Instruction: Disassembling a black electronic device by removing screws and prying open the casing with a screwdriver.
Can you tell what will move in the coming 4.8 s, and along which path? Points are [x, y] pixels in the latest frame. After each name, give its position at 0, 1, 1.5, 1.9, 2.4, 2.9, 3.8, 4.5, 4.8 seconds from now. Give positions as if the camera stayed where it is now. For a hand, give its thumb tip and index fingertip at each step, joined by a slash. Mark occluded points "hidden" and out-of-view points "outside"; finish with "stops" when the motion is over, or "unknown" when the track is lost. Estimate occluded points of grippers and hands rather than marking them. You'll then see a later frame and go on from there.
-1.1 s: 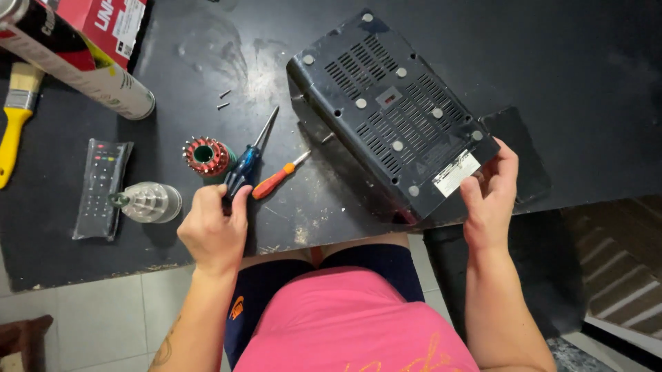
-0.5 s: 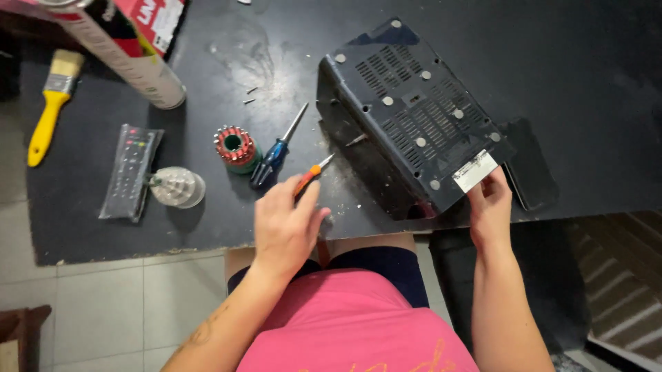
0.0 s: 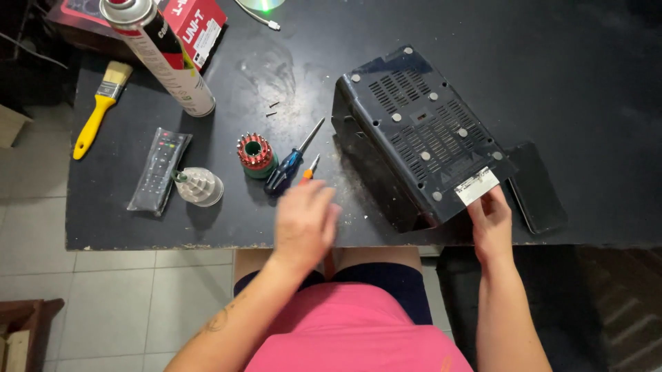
black Philips stereo unit: [422, 139] [422, 154] [434, 144] [438, 110] [432, 90] [417, 88] [439, 141] [430, 145] [430, 144]
left hand: [337, 207]/[332, 190] [379, 209]/[352, 146] [384, 216]/[357, 125] [383, 173]/[360, 97] [382, 141]/[356, 76] [368, 129]/[345, 72] [388, 168]/[373, 164] [379, 182]/[374, 170] [363, 188]/[351, 199]
right hand: [465, 191]/[473, 172] [465, 210]/[480, 177] [436, 216]/[516, 154] [442, 180]/[513, 123] [450, 144]/[506, 95] [447, 132]/[480, 97] [420, 91]/[420, 58] [398, 91]/[389, 76] [395, 106]/[397, 79]

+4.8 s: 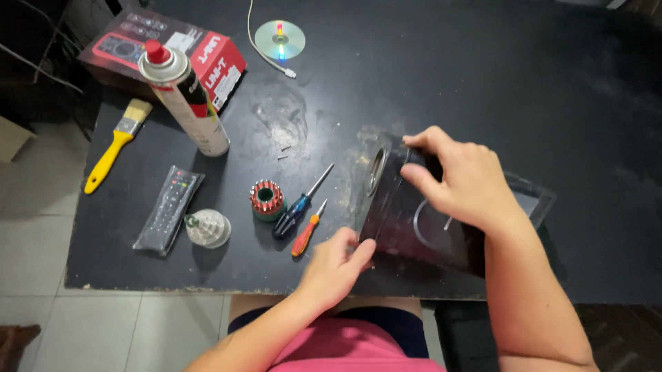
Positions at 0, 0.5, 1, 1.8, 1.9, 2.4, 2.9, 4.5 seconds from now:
black Philips stereo unit: [440, 207] [450, 205] [450, 203] [428, 194] [427, 193] [420, 178] stops
left hand: [372, 242]/[358, 251] [385, 201]/[365, 182] [398, 175]/[379, 150] [394, 251]/[370, 197] [397, 249]/[369, 196] [383, 231]/[363, 189] [384, 214]/[405, 206] [341, 253]/[341, 253]
right hand: [408, 171]/[410, 144] [396, 205]/[410, 146] [397, 204]/[412, 144] [401, 183]/[391, 142] [399, 180]/[387, 142] [392, 160]/[382, 138] [422, 168]/[422, 142] [477, 198]/[500, 201]

